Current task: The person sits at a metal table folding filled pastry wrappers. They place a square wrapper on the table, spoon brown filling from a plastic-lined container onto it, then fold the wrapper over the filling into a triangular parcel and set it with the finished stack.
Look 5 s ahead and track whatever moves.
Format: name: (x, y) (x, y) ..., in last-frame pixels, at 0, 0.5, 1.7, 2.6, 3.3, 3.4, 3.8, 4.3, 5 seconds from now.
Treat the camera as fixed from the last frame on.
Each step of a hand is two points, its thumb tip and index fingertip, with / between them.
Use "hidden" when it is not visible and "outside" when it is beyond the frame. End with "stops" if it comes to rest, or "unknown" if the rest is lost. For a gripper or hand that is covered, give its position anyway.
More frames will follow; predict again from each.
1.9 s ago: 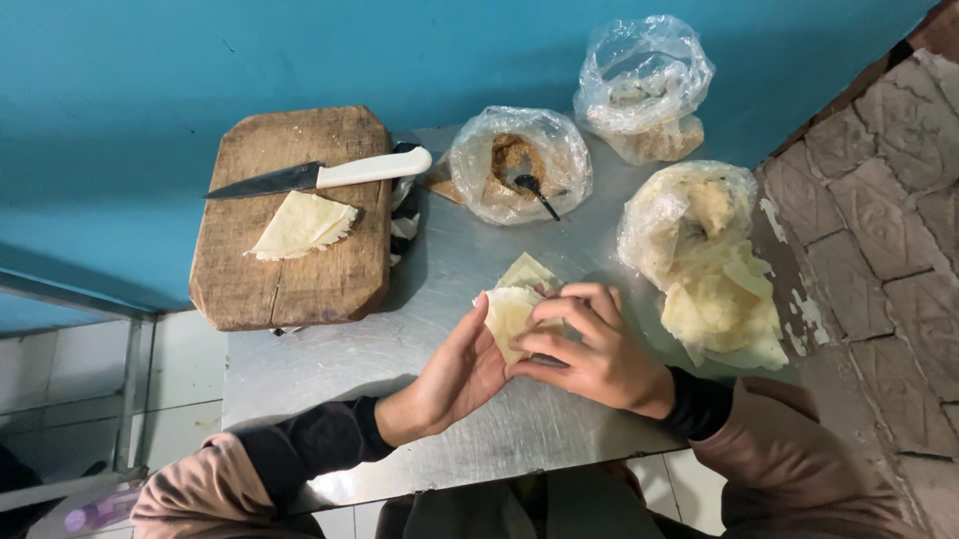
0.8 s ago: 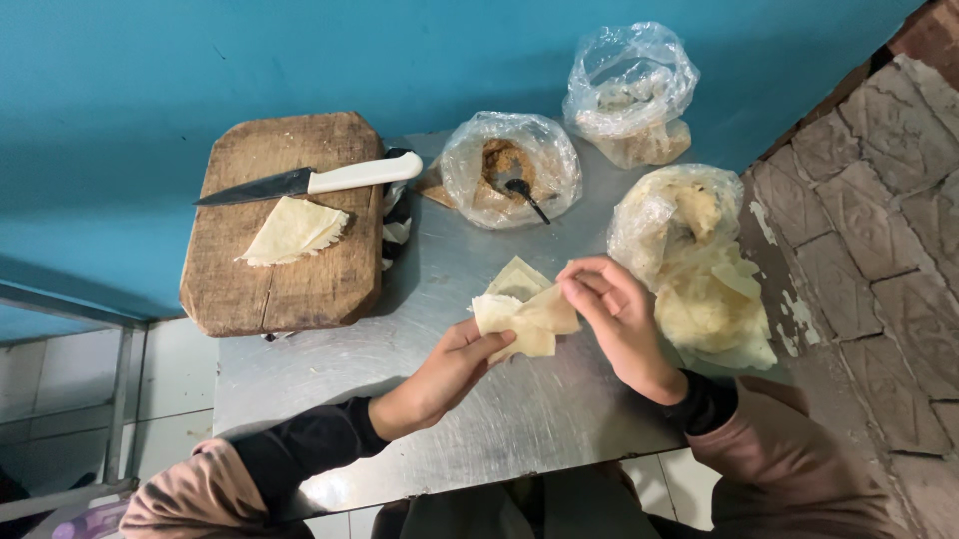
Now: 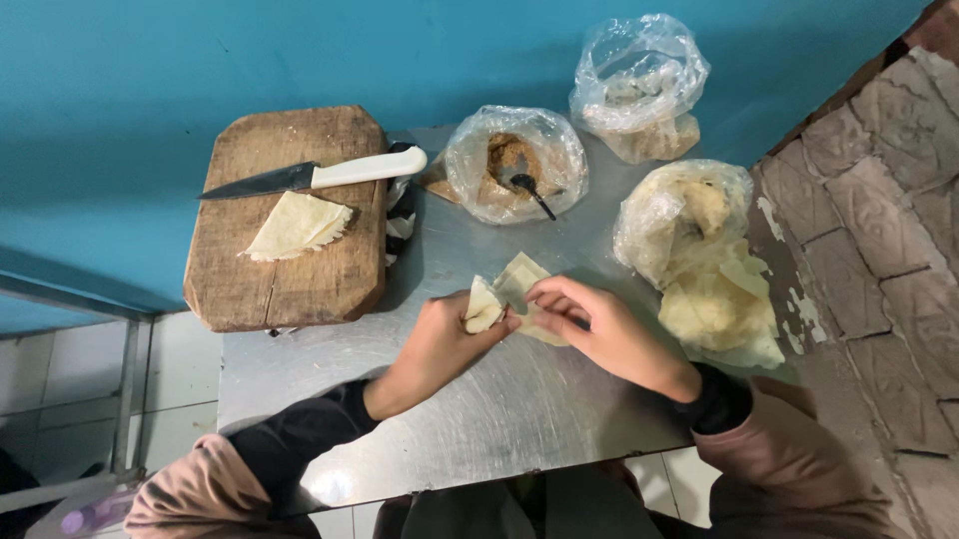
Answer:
small stack of pale pastry wrappers: (482, 305) (486, 295) (489, 315) (508, 325) (499, 313) (497, 313) (509, 309) (512, 290) (521, 287)
thin pale pastry wrapper: (542, 322) (523, 307) (529, 300) (528, 288) stops
left hand: (513, 324)/(502, 315) (508, 308)/(495, 290) (490, 330)/(489, 313) (494, 302)/(527, 316) (483, 291)/(521, 303) (484, 291)/(519, 297) (521, 352)/(524, 308) (491, 303)/(495, 276) (510, 343)/(518, 289)
right hand: (541, 324)/(532, 299) (541, 309)/(550, 276) (559, 326)/(562, 317) (537, 345)/(532, 324) (531, 353)/(525, 342) (534, 352)/(526, 341) (534, 328)/(534, 320) (536, 325)/(538, 302) (535, 326)/(541, 305)

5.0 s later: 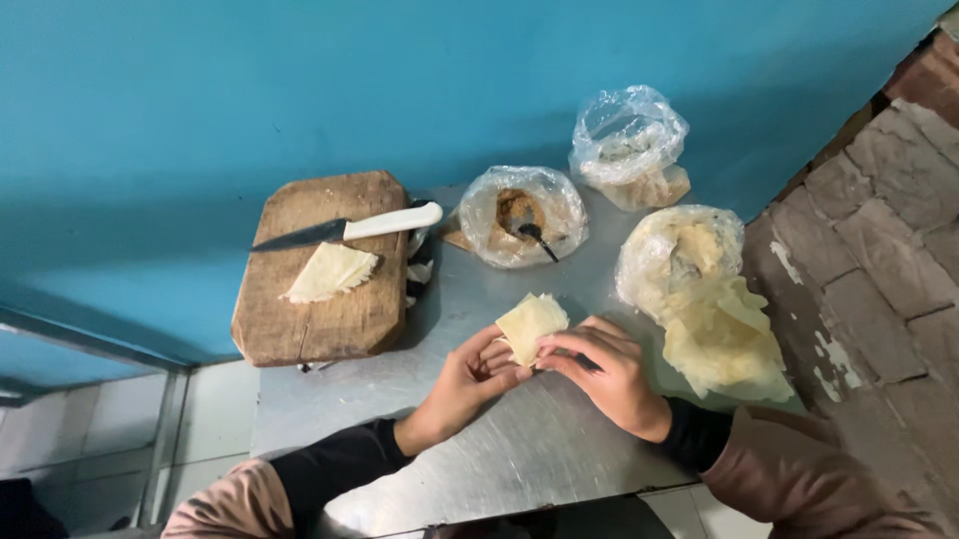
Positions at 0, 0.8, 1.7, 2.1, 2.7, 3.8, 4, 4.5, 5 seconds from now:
small stack of pale pastry wrappers: (530, 325) (527, 359) (505, 381) (500, 376) (492, 364) (493, 361) (493, 363) (494, 363) (477, 357)
thin pale pastry wrapper: hidden hidden (574, 324) (549, 351) (539, 360) (533, 357) stops
left hand: (522, 379)/(528, 328) (527, 383)/(532, 353) (533, 388)/(542, 365) (530, 372)/(533, 366) (522, 368)/(528, 339) (514, 364)/(514, 328) (513, 366)/(512, 328) (513, 367)/(509, 327) (485, 312)/(499, 300)
right hand: (544, 361)/(548, 339) (542, 362)/(545, 348) (597, 301)/(596, 291) (579, 328)/(572, 320) (558, 351)/(547, 361) (552, 366)/(550, 333) (552, 368)/(550, 334) (555, 369)/(552, 328) (546, 361)/(541, 340)

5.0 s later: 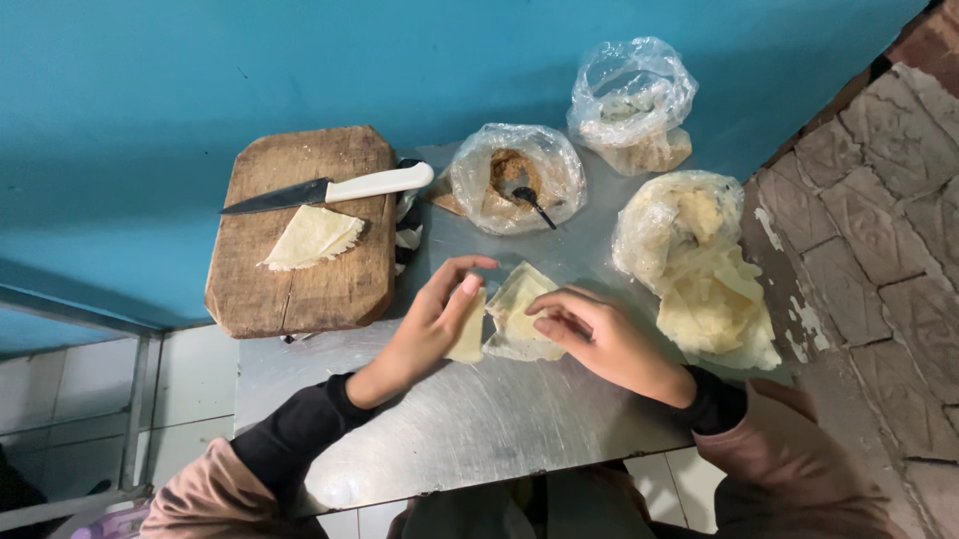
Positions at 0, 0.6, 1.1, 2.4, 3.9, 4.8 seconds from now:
small stack of pale pastry wrappers: (469, 326) (507, 342) (539, 323) (516, 303) (489, 345) (475, 326)
left hand: (478, 281)/(492, 268) (505, 356)/(481, 280) (526, 353)/(523, 287) (519, 344)/(529, 305) (524, 351)/(523, 349) (506, 317)/(508, 314)
right hand: (540, 330)/(535, 309) (520, 370)/(518, 338) (557, 329)/(555, 303) (541, 336)/(539, 327) (553, 331)/(544, 283) (546, 333)/(537, 280)

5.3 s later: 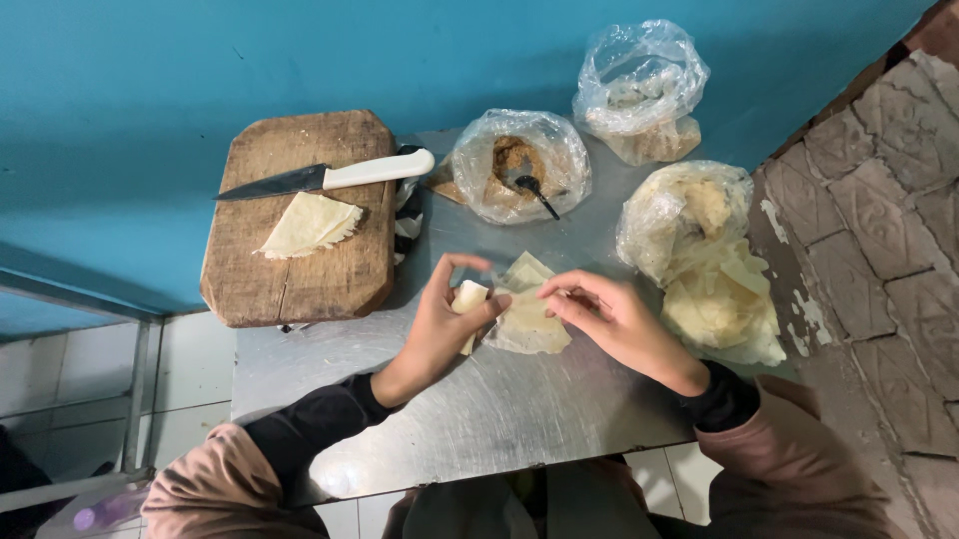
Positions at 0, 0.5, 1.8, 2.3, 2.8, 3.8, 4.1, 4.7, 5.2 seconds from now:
small stack of pale pastry wrappers: (469, 304) (479, 308) (492, 353) (491, 354) (491, 330) (539, 345) (540, 342) (524, 309) (525, 307)
thin pale pastry wrapper: (523, 307) (530, 309) (530, 329) (532, 335) (533, 355) stops
left hand: (503, 302)/(491, 281) (496, 319)/(504, 295) (483, 362)/(503, 344) (479, 366)/(503, 353) (518, 352)/(519, 337) (531, 350)/(545, 322) (517, 323)/(543, 320) (501, 311)/(530, 318) (514, 328)/(540, 323)
right hand: (557, 306)/(543, 296) (557, 307)/(549, 291) (559, 356)/(558, 344) (559, 362)/(559, 348) (546, 346)/(541, 325) (548, 327)/(542, 310) (547, 320)/(550, 294) (530, 334)/(537, 317) (538, 328)/(542, 316)

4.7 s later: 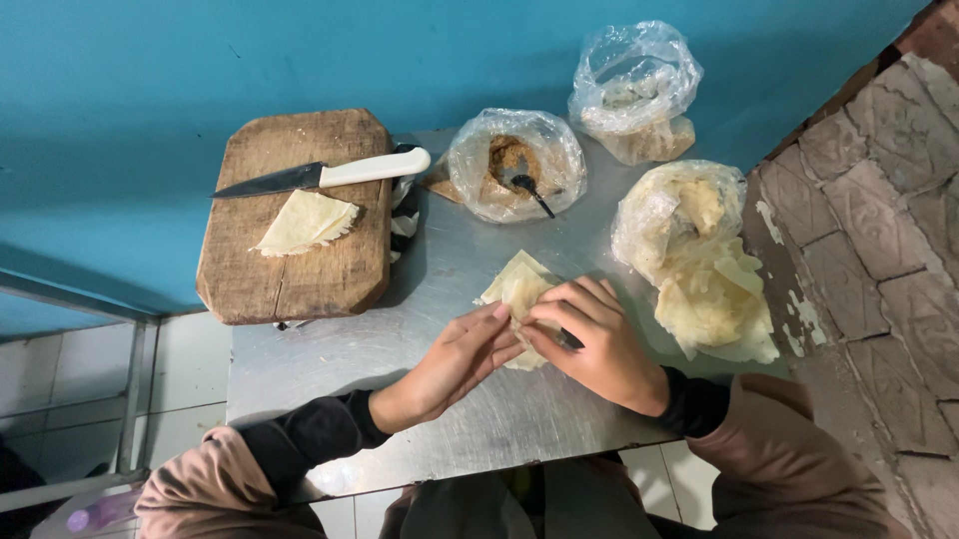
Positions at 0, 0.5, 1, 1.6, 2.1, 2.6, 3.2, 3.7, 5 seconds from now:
small stack of pale pastry wrappers: (520, 307) (521, 306) (501, 304) (458, 318) (481, 348) (480, 358) (486, 339) (482, 351) (452, 334)
thin pale pastry wrapper: hidden hidden (534, 301) (561, 265) (535, 292) (541, 323) (528, 336) (526, 349) (522, 352)
left hand: (497, 309)/(526, 316) (510, 326)/(535, 321) (487, 298)/(512, 299) (458, 289)/(484, 279) (501, 311)/(513, 317) (511, 330)/(518, 336) (506, 351)/(511, 304) (499, 361)/(498, 314) (474, 347)/(472, 301)
right hand: (526, 332)/(533, 315) (533, 326)/(538, 314) (559, 299)/(555, 290) (596, 266)/(588, 262) (573, 291)/(564, 293) (553, 315)/(545, 289) (536, 349)/(530, 294) (534, 362)/(543, 336) (532, 347)/(534, 337)

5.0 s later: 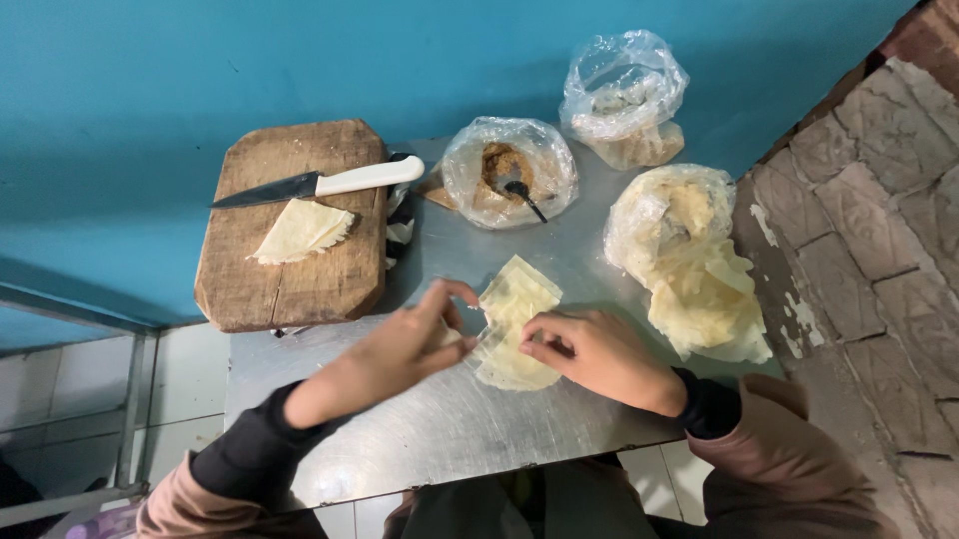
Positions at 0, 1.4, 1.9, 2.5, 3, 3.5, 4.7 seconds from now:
small stack of pale pastry wrappers: (448, 338) (306, 270) stops
left hand: (469, 351)/(467, 305) (494, 381)/(503, 357) (505, 399)/(512, 379) (506, 402)/(507, 383) stops
right hand: (527, 351)/(529, 341) (706, 218)/(689, 210) (675, 230)/(684, 238) (680, 244)/(676, 246) (687, 246)/(666, 252) (692, 248)/(668, 258) (698, 249)/(668, 256)

